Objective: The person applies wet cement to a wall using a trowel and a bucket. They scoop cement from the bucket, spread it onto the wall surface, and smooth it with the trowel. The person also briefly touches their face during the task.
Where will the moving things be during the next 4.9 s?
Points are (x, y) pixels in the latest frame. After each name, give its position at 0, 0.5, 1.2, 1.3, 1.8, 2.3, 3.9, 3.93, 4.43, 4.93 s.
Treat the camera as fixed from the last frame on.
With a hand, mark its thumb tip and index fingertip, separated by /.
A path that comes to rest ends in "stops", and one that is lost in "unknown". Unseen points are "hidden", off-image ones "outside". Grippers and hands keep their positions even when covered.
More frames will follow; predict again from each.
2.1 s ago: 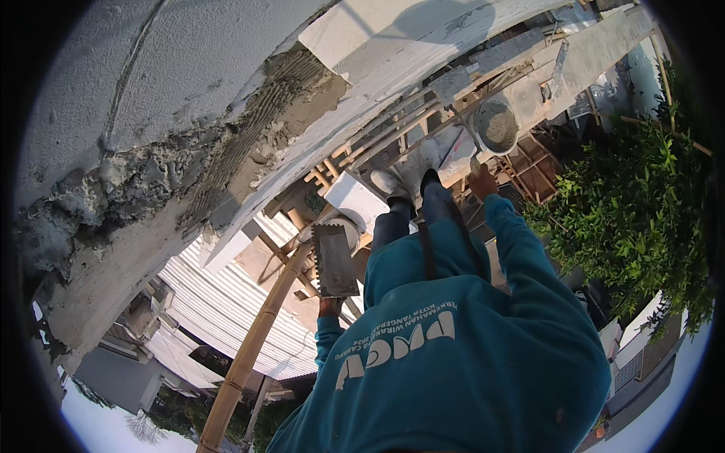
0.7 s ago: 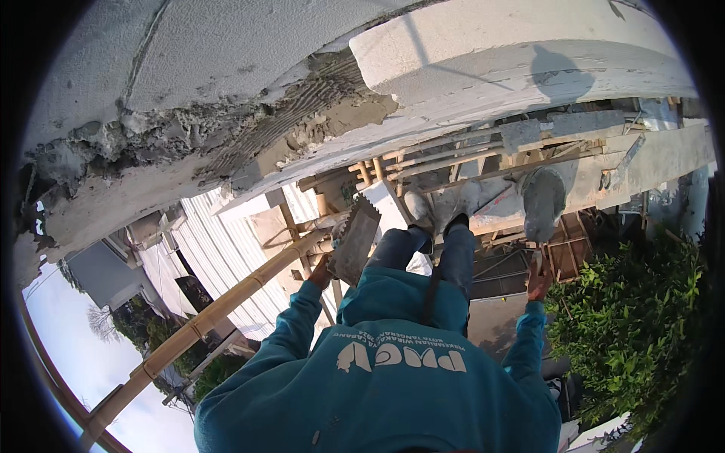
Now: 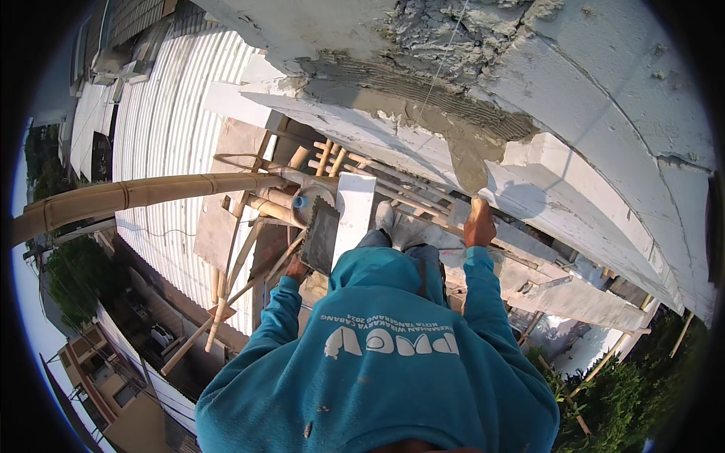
pointed trowel with wooden handle: (470, 176) (437, 141) (473, 184) (469, 194) (478, 189) (426, 136) (347, 130) (349, 131) (340, 127) (311, 118)
rectangular notched trowel: (321, 236) (316, 235) (310, 210) (308, 208) (314, 219) (329, 263) (322, 279) (323, 279) (312, 247) (309, 262)
left hand: (312, 267)/(315, 253) (304, 272)/(307, 256) (288, 240)/(294, 225) (289, 238)/(296, 221) (297, 246)/(301, 234) (325, 290)/(324, 278) (324, 300)/(320, 292) (323, 299)/(320, 291) (313, 273)/(311, 266) (308, 287)/(306, 280)
right hand: (470, 212)/(481, 199) (462, 181)/(464, 165) (444, 216)/(462, 212) (439, 222)/(456, 220) (439, 213)/(443, 211) (435, 180)/(444, 170) (360, 150)/(359, 162) (363, 154)/(361, 167) (349, 148)/(340, 165) (313, 131)/(316, 147)

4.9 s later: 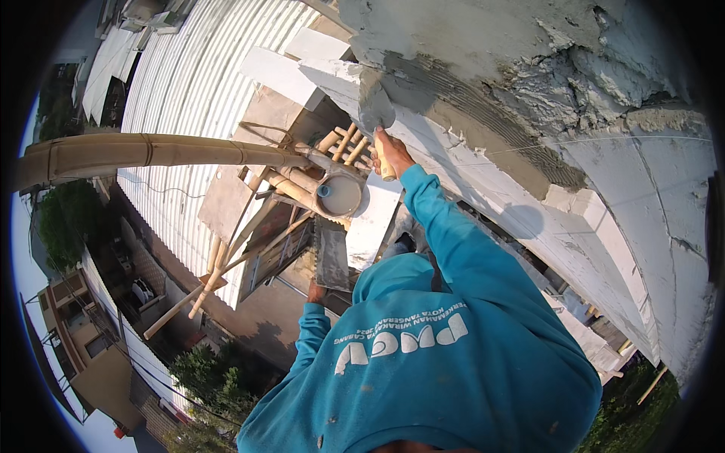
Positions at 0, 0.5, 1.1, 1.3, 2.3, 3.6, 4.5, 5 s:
pointed trowel with wooden handle: (377, 113) (442, 179) (474, 304) (474, 306) (499, 281) (573, 239) (553, 226) (564, 251)
rectangular notched trowel: (331, 254) (336, 221) (315, 214) (308, 207) (376, 209) (373, 214) (379, 221) (389, 219)
left hand: (326, 279)/(325, 271) (321, 245)/(323, 239) (299, 221)/(298, 216) (294, 210)/(291, 204) (354, 217)/(352, 206) (363, 230)/(366, 228) (368, 235)/(370, 235) (375, 239)/(378, 239)
right hand: (379, 127)/(375, 144) (441, 211)/(439, 213) (461, 315)/(464, 317) (463, 315)/(465, 316) (478, 305)/(484, 306) (580, 279)/(560, 282) (562, 258)/(553, 268) (566, 287)/(554, 292)

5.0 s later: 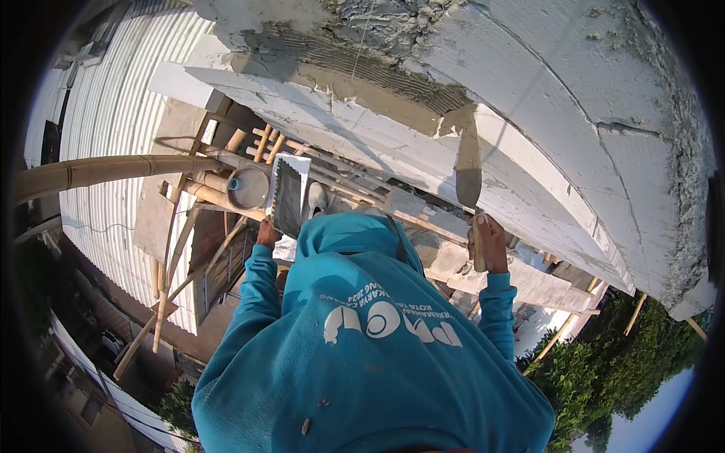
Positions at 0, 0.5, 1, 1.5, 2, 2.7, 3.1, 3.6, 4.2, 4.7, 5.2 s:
pointed trowel with wooden handle: (468, 179) (455, 273) (418, 277) (423, 267) (404, 257) (407, 292) (424, 290) (468, 268) (482, 107) (479, 90) (459, 67)
rectangular notched trowel: (288, 198) (249, 199) (233, 169) (228, 168) (232, 168) (262, 172) (364, 215) (397, 230) (374, 164) (383, 152) (373, 159)
left hand: (277, 221)/(282, 220) (228, 226)/(235, 207) (208, 190)/(213, 174) (208, 184)/(210, 171) (210, 180)/(210, 169) (239, 175)/(242, 167) (344, 207)/(355, 198) (374, 222)/(380, 212) (349, 185)/(352, 165) (367, 161)/(377, 148) (353, 169)/(357, 162)
right hand: (480, 216)/(470, 226) (440, 299)/(448, 300) (407, 287)/(413, 290) (419, 281)/(425, 281) (397, 268)/(402, 271) (397, 280)/(395, 284) (412, 279)/(409, 287) (450, 278)/(457, 276) (506, 153)/(516, 143) (498, 129)/(509, 116) (486, 104)/(495, 108)

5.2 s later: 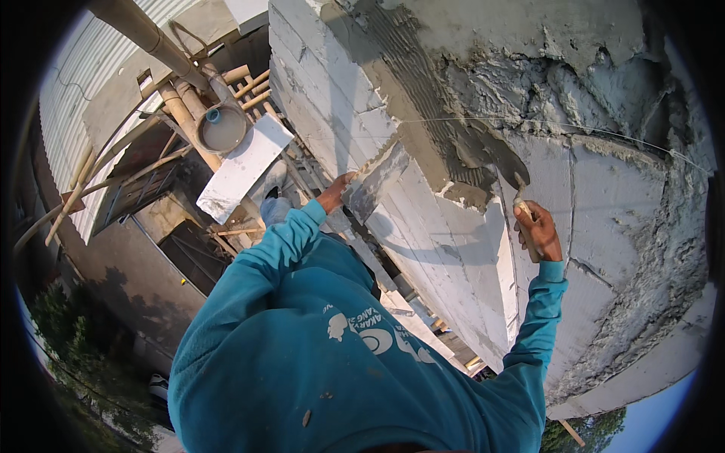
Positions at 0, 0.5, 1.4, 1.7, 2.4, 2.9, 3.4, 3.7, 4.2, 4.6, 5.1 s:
pointed trowel with wooden handle: (512, 170) (483, 180) (497, 164) (519, 207) (334, 297) (334, 270) (353, 294) (395, 274) (508, 193) (540, 212) (497, 169)
rectangular notched trowel: (377, 181) (370, 183) (363, 184) (350, 183) (260, 143) (249, 108) (269, 153) (296, 175) (308, 174) (304, 165) (303, 151)
left hand: (356, 179)/(359, 174) (347, 191)/(353, 181) (335, 195)/(343, 183) (324, 202)/(333, 185) (240, 150)/(244, 140) (229, 117)/(231, 108) (244, 149)/(249, 143) (265, 167)/(275, 163) (289, 184)/(293, 182) (285, 179)/(290, 174) (286, 170)/(291, 161)
right hand: (514, 209)/(513, 213) (487, 218)/(499, 210) (502, 188)/(497, 192) (508, 251)/(506, 246) (323, 310)/(327, 312) (326, 274)/(325, 278) (333, 299)/(333, 303) (383, 305)/(391, 302) (522, 239)/(530, 248) (546, 254)/(548, 260) (508, 222)/(516, 212)

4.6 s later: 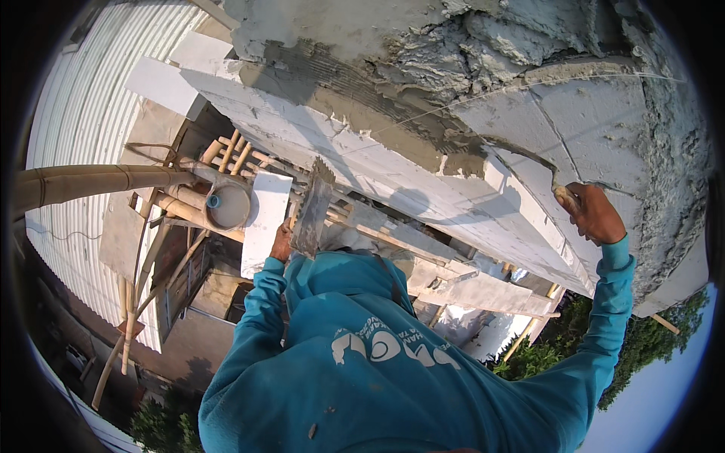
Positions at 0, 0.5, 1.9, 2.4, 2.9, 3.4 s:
pointed trowel with wooden handle: (535, 159) (476, 135) (425, 97) (487, 173) (428, 258) (417, 254)
rectangular notched trowel: (313, 208) (304, 200) (295, 201) (298, 206) (270, 226) (264, 268)
left hand: (302, 229)/(305, 222) (299, 223)/(300, 212) (277, 221)/(278, 211) (291, 236)/(289, 222) (272, 263)/(270, 247) (274, 301)/(267, 285)
right hand: (555, 199)/(562, 201) (509, 181)/(513, 166) (444, 115)/(438, 117) (489, 218)/(483, 208) (425, 293)/(430, 287) (422, 281)/(426, 278)

